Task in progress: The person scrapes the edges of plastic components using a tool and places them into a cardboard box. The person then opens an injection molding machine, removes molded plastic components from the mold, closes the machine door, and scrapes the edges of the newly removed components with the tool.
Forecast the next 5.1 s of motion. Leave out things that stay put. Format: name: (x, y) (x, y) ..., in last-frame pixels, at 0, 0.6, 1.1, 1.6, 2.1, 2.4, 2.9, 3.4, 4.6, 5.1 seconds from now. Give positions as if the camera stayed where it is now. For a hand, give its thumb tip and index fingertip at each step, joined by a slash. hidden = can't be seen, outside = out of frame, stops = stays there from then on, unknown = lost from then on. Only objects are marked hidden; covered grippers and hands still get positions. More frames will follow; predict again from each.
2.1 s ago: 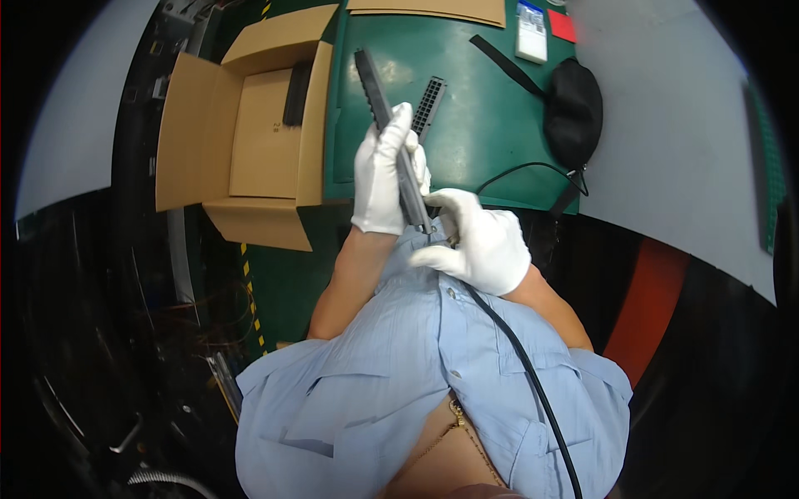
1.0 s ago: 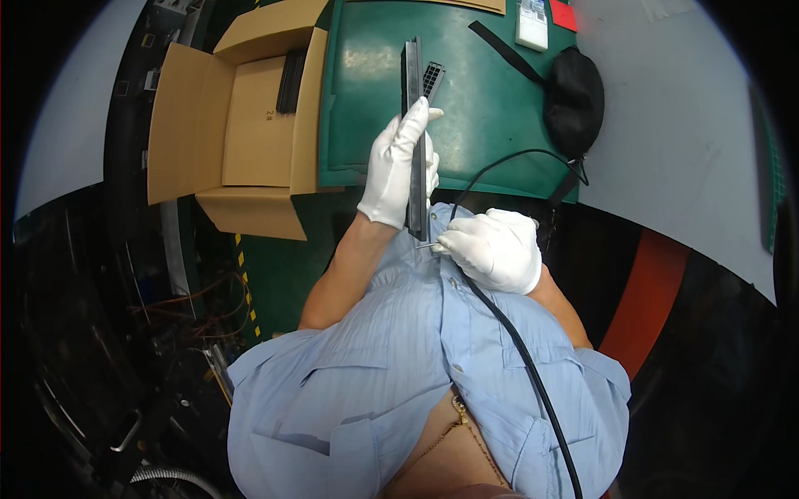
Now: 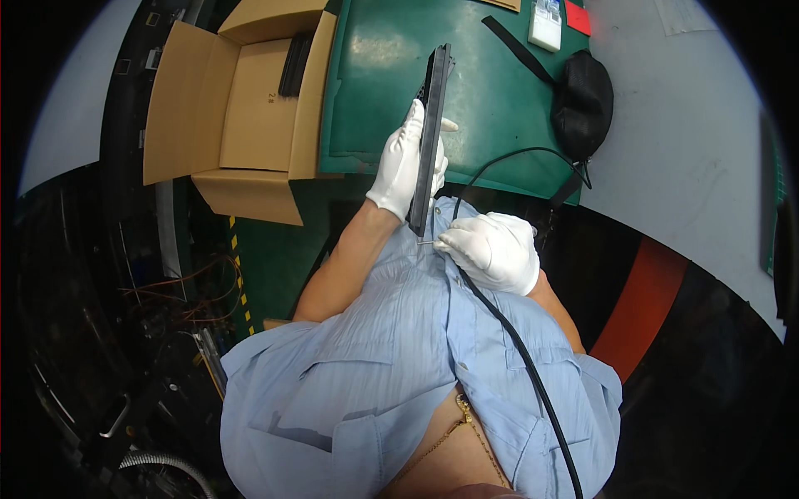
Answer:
black plastic grille strip: (429, 140) (425, 157) (448, 184) (459, 187) (465, 180) (444, 154) (447, 190) (455, 205) (393, 86) (386, 92)
thin scraping tool with a yellowish handle: (438, 245) (437, 248) (461, 201) (493, 126) (480, 158) (471, 179) (460, 199) (471, 194) hidden (460, 86)
left hand: (414, 102)/(458, 129) (404, 124)/(443, 153) (425, 164)/(451, 208) (431, 167)/(448, 223) (432, 165)/(450, 213) (406, 100)/(458, 141) (417, 129)/(437, 191) (427, 144)/(445, 204) (388, 104)/(373, 98) (378, 102)/(363, 96)
right hand: (452, 247)/(448, 236) (455, 251)/(446, 244) (476, 209)/(475, 198) (500, 131)/(511, 127) (504, 104)/(494, 92) (440, 193)/(450, 125) (481, 206)/(479, 192) (491, 199)/(492, 191) (422, 99)/(446, 108) (433, 91)/(446, 101)

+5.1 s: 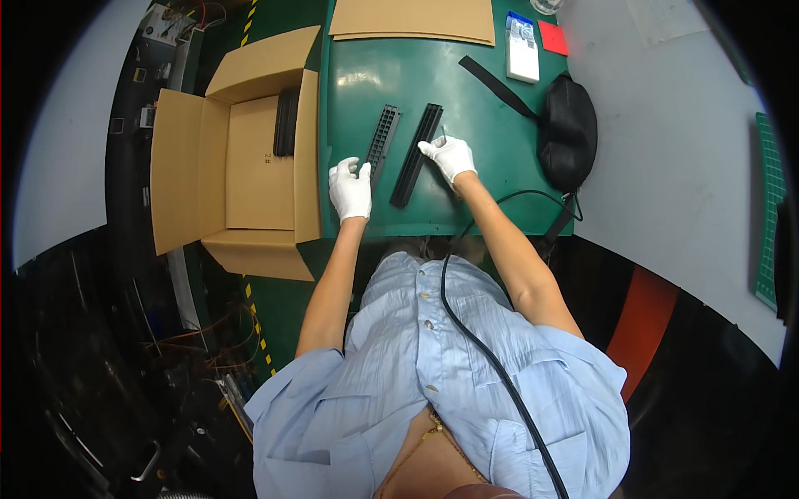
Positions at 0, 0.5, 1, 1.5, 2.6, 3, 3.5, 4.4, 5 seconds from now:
black plastic grille strip: (417, 155) (432, 178) (429, 210) (437, 213) (413, 205) (416, 215) (419, 226) (415, 226) (431, 256)
thin scraping tool with a yellowish handle: (446, 137) (480, 185) (503, 220) (505, 211) (441, 271) (437, 275) (438, 277) (432, 307) (451, 263)
left hand: (369, 165)/(355, 160) (432, 214)/(429, 187) (442, 243)/(436, 208) (448, 250)/(442, 215) (407, 175)/(435, 181) (420, 187)/(438, 197) (425, 196)/(442, 209) (394, 194)/(437, 212) (407, 240)/(437, 265)
right hand: (420, 146)/(435, 153) (443, 159)/(450, 169) (477, 188)/(468, 198) (470, 189)/(459, 186) (460, 278)/(452, 263) (468, 279)/(448, 265) (457, 283)/(449, 275) (449, 308)/(440, 305) (472, 270)/(463, 261)

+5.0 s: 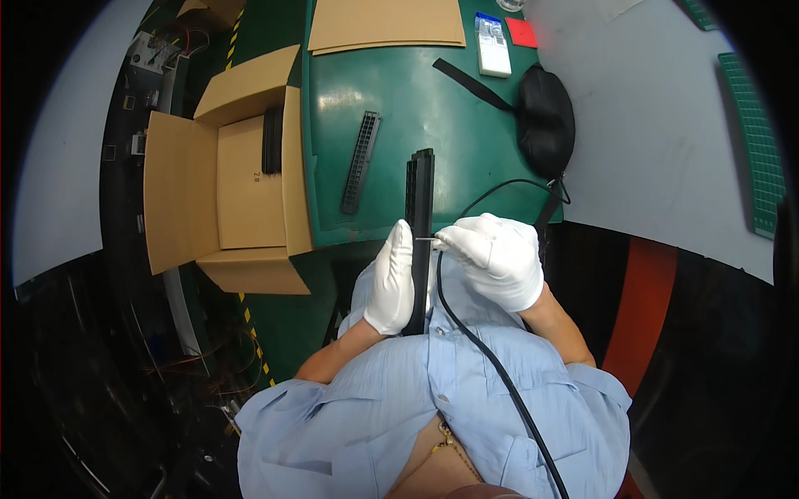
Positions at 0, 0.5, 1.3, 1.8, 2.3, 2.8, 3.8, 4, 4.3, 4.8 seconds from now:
black plastic grille strip: (418, 241) (422, 244) (422, 245) (407, 213) (412, 248) (416, 249) (373, 181) (376, 188) (383, 198) (391, 206)
thin scraping tool with a yellowish handle: (437, 241) (456, 180) (466, 151) (446, 222) (429, 247) (433, 246) (438, 253) (440, 254) (425, 256) (422, 264)
left hand: (392, 224)/(425, 249) (401, 226)/(430, 258) (404, 220)/(436, 253) (370, 166)/(427, 187) (377, 200)/(415, 250) (380, 201)/(414, 252) (363, 143)/(382, 140) (371, 149)/(390, 148) (388, 163)/(400, 161) (399, 173)/(408, 168)
right hand: (460, 247)/(449, 236) (466, 187)/(468, 180) (467, 158)/(469, 145) (409, 240)/(414, 188) (454, 256)/(442, 245) (455, 257)/(446, 246) (406, 264)/(415, 239) (433, 238)/(426, 232) (428, 258)/(417, 248) (426, 269)/(427, 258)

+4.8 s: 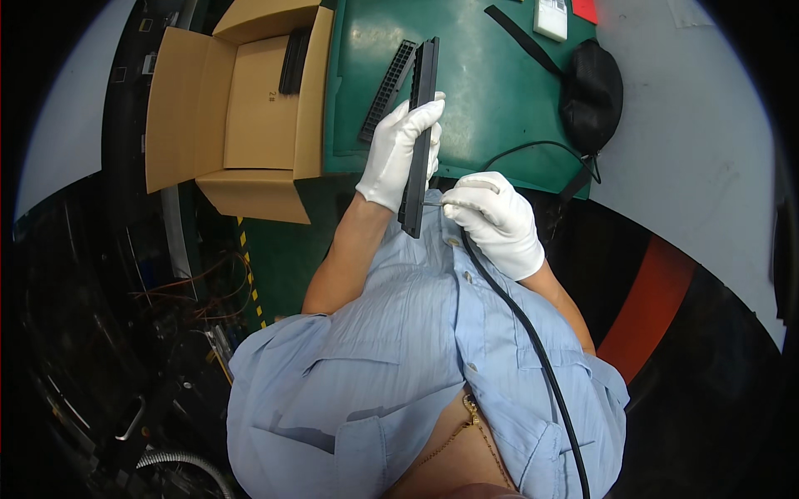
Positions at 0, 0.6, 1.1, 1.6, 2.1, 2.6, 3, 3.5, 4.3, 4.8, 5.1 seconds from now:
black plastic grille strip: (421, 137) (429, 147) (419, 142) (421, 153) (443, 189) (454, 198) (475, 202) (460, 177) (461, 195) (341, 179) (356, 168)
thin scraping tool with a yellowish handle: (446, 207) (444, 206) (436, 241) (438, 238) (463, 198) (497, 134) (521, 105) (497, 180) (483, 176) (483, 96) (480, 81)
left hand: (438, 102)/(446, 101) (447, 112)/(456, 110) (430, 105)/(450, 106) (409, 104)/(453, 126) (417, 147)/(449, 200) (434, 160)/(447, 220) (448, 165)/(461, 228) (416, 114)/(464, 167) (440, 135)/(455, 190) (251, 137)/(268, 191) (275, 117)/(286, 171)
right hand: (448, 214)/(453, 201) (449, 210)/(460, 203) (449, 240)/(458, 237) (446, 240)/(457, 235) (475, 201)/(483, 194) (506, 138)/(521, 137) (522, 108)/(529, 109) (490, 182)/(502, 143) (504, 182)/(502, 173) (458, 101)/(456, 97) (416, 143)/(401, 143)

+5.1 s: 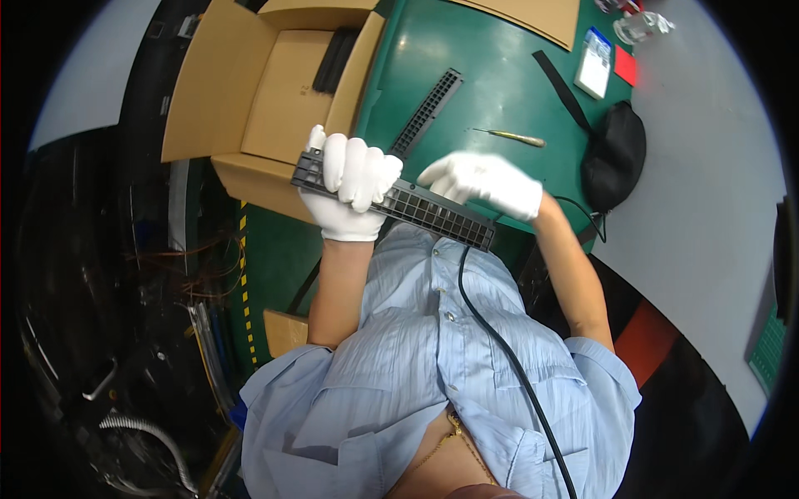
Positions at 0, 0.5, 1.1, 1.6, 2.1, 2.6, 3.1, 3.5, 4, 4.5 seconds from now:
black plastic grille strip: (395, 200) (452, 192) (447, 206) (452, 224) (453, 235) (453, 232) (448, 232) (448, 232) (449, 230) (449, 224)
left hand: (324, 128)/(325, 187) (403, 81)/(386, 126) (412, 85)/(388, 140) (423, 105)/(398, 141) (431, 102)/(401, 145) (433, 110)/(409, 145) (421, 99)/(402, 142) (422, 97)/(401, 143) (432, 107)/(412, 145) (430, 105)/(411, 142)
right hand: (452, 184)/(435, 177) (472, 237)/(455, 238) (471, 223)/(469, 216) (487, 225)/(471, 225) (489, 248)/(472, 237) (481, 249)/(467, 240) (476, 251)/(465, 240) (476, 254)/(467, 241) (474, 251)/(462, 240) (465, 251)/(451, 232)

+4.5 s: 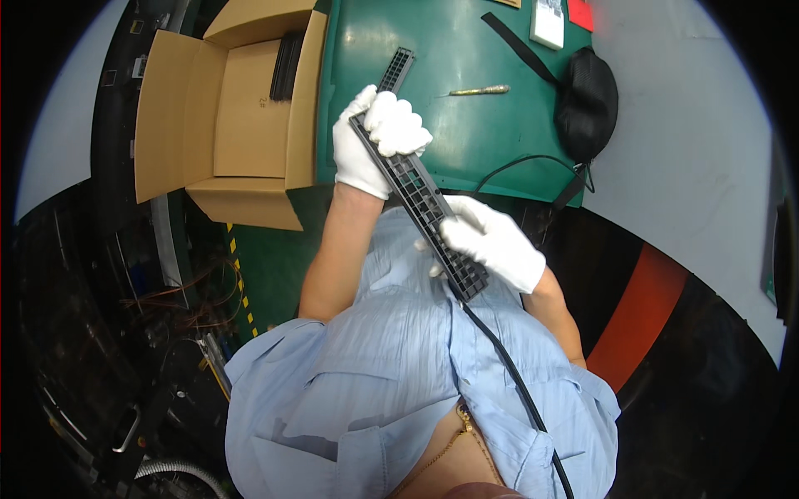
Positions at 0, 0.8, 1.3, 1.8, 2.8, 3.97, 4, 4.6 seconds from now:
black plastic grille strip: (392, 79) (395, 89) (438, 151) (361, 125) (274, 62) hidden hidden hidden
black plastic grille strip: (419, 202) (451, 134) (439, 161) (375, 117) (282, 61) hidden hidden hidden
orange sliding machine door with window: (642, 312) (642, 312) (642, 312) (642, 312) hidden (680, 443) (677, 446) (705, 467)
left hand: (374, 86)/(363, 127) (408, 117)/(396, 103) (418, 151)/(456, 127) (349, 133)/(304, 106) (284, 72)/(267, 61) (287, 7)/(280, 16) (299, 0)/(295, 10) (637, 396)/(656, 389)
right hand: (442, 226)/(426, 211) (451, 147)/(456, 134) (483, 151)/(444, 156) (392, 176)/(402, 131) (412, 157)/(417, 146) (580, 482)/(565, 485) (577, 487)/(562, 487) (591, 468)/(594, 454)

